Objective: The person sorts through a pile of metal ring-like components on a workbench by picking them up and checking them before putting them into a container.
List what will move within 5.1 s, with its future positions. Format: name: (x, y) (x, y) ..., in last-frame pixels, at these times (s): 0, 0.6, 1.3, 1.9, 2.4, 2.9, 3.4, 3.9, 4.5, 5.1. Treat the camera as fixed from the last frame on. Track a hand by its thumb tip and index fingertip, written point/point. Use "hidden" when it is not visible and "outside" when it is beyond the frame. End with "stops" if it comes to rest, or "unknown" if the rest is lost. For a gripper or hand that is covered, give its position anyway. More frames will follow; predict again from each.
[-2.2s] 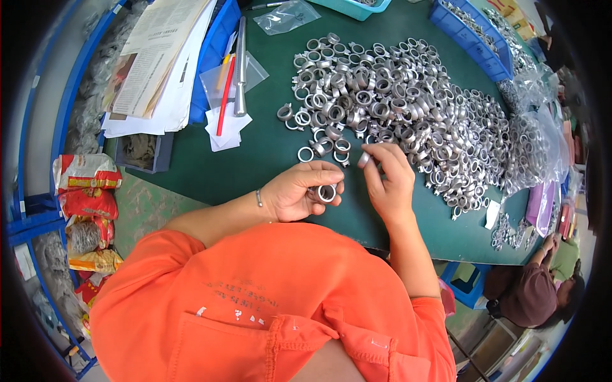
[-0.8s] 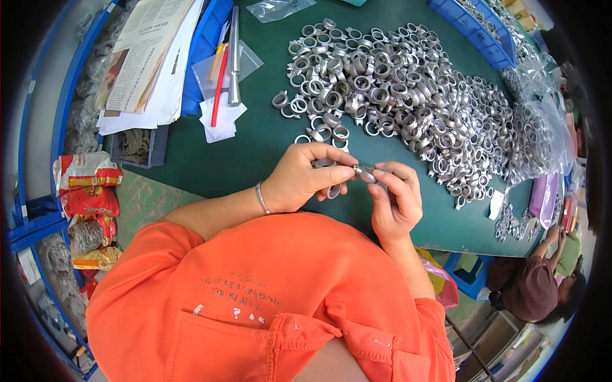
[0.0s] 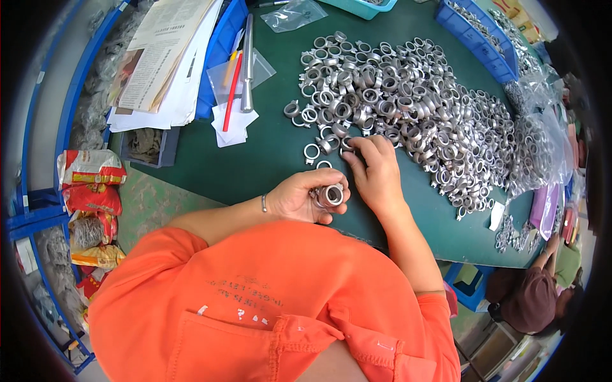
handful of silver metal rings: (327, 196) (340, 186) (378, 187) (417, 291) hidden hidden hidden hidden hidden hidden
silver metal ring: (348, 143) (369, 179) hidden hidden hidden hidden hidden hidden hidden hidden
small cluster of metal rings: hidden hidden hidden (309, 102) (368, 135) (390, 163) (384, 154) stops
left hand: (334, 173)/(344, 184) (358, 187)/(360, 184) (379, 207)/(396, 181) (315, 110)/(300, 89) (366, 131)/(355, 106) (383, 175)/(395, 143) (403, 203)/(406, 197) (396, 191)/(404, 183) (389, 195)/(388, 196) (397, 197)/(394, 197)
right hand: (357, 151)/(357, 143) (368, 183)/(374, 176) (399, 160)/(379, 152) (427, 290)/(423, 286) (379, 209)/(388, 196) (398, 197)/(410, 184) (409, 206)/(418, 199) (405, 209)/(413, 201) (408, 189)/(406, 189) (400, 204)/(415, 196)

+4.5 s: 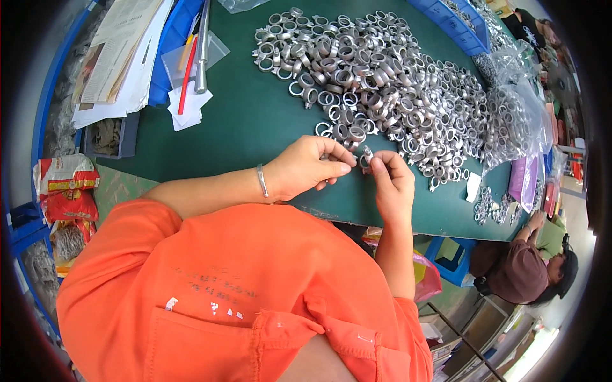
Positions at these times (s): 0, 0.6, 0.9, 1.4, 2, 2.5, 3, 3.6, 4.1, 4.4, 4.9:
silver metal ring: (366, 159) (370, 167) (372, 171) (349, 174) hidden hidden hidden hidden hidden hidden hidden
silver metal ring: hidden hidden hidden hidden hidden hidden hidden (352, 145) (355, 163) (319, 184) hidden
handful of silver metal rings: hidden hidden hidden hidden hidden (333, 165) (330, 158) (316, 147) (322, 164) (310, 172) (316, 162)
left hand: (352, 165)/(351, 166) (359, 166)/(357, 167) (359, 169)/(360, 172) (353, 158)/(360, 160) (361, 175)/(351, 178) (351, 176)/(356, 169) (351, 160)/(359, 157) (340, 155)/(339, 153) (343, 171)/(347, 164) (330, 146)/(340, 160) (336, 159)/(333, 159)
right hand: (373, 159)/(371, 160) (364, 174)/(380, 165) (364, 183)/(392, 171) (365, 165)/(372, 144) (370, 167)/(374, 161) (356, 175)/(366, 152) (356, 176)/(370, 162) (351, 158)/(357, 152) (364, 159)/(355, 153) (342, 190)/(333, 189) (357, 156)/(363, 149)

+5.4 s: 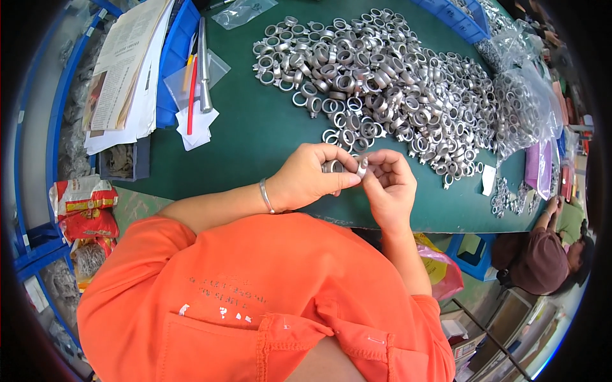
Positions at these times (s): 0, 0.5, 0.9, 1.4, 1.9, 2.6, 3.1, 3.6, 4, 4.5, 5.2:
silver metal ring: (362, 167) (400, 164) (385, 164) (377, 180) hidden hidden hidden hidden hidden hidden hidden
silver metal ring: hidden (360, 145) (362, 148) (359, 163) (387, 170) hidden hidden hidden hidden hidden hidden
silver metal ring: hidden hidden hidden hidden hidden (356, 156) (360, 167) (359, 167) (367, 168) hidden hidden
silver metal ring: hidden hidden hidden hidden hidden (367, 140) (367, 140) (367, 140) (367, 140) (367, 140) (379, 169)
handful of silver metal rings: (332, 168) (322, 166) (322, 166) (326, 166) (318, 166) (326, 171) (325, 173) (326, 168) (322, 163) (319, 188) (322, 186)
left hand: (356, 176)/(355, 171) (341, 165)/(338, 158) (341, 165)/(341, 163) (350, 174)/(352, 168) (337, 167)/(339, 159) (348, 166)/(350, 167) (348, 167)/(352, 168) (350, 178)/(352, 171) (342, 167)/(344, 157) (331, 164)/(339, 171) (340, 163)/(341, 168)
right hand: (368, 165)/(369, 154) (396, 172)/(411, 152) (363, 153)/(370, 148) (380, 156)/(368, 154) (400, 157)/(396, 141) (358, 162)/(363, 151) (354, 177)/(364, 168) (364, 171)/(363, 163) (370, 180)/(368, 156) (373, 153)/(374, 144) (391, 173)/(379, 168)

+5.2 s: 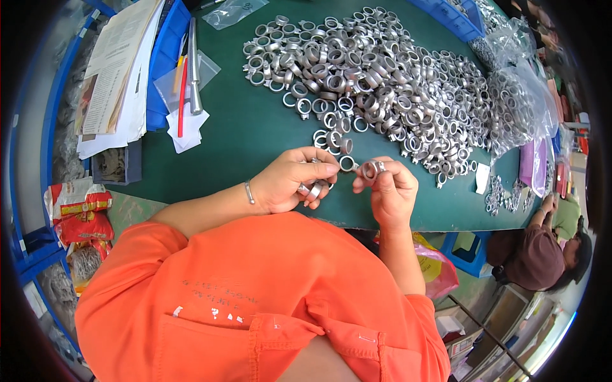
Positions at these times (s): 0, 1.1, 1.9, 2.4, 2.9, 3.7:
handful of silver metal rings: (314, 187) (420, 269) hidden hidden hidden hidden
silver metal ring: hidden (355, 167) (358, 156) (361, 166) (365, 176) hidden
silver metal ring: hidden (354, 185) (354, 185) hidden hidden (359, 166)
left hand: (332, 165)/(332, 170) (340, 130)/(345, 125) (325, 171)/(323, 166) (350, 173)/(353, 168) (349, 183)/(353, 175) (339, 160)/(339, 160)
right hand: (383, 174)/(371, 169) (432, 269)/(428, 262) (354, 166)/(360, 159) (359, 175)/(362, 172) (358, 183)/(363, 159) (364, 174)/(364, 168)

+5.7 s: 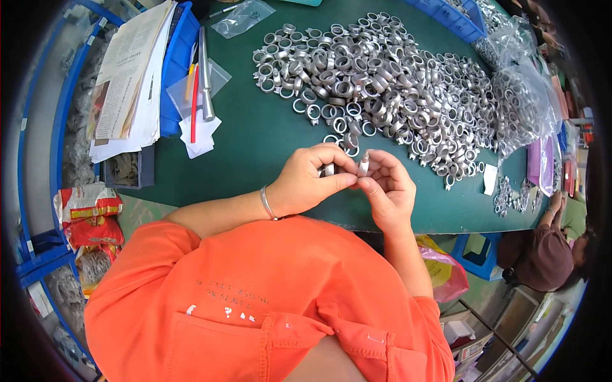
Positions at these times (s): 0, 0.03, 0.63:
silver metal ring: (363, 166) (364, 166) (346, 171)
left hand: (353, 178)/(353, 173) (352, 178)/(352, 172) (343, 159)/(355, 157)
right hand: (362, 178)/(366, 153) (361, 179)/(368, 153) (350, 188)/(356, 176)

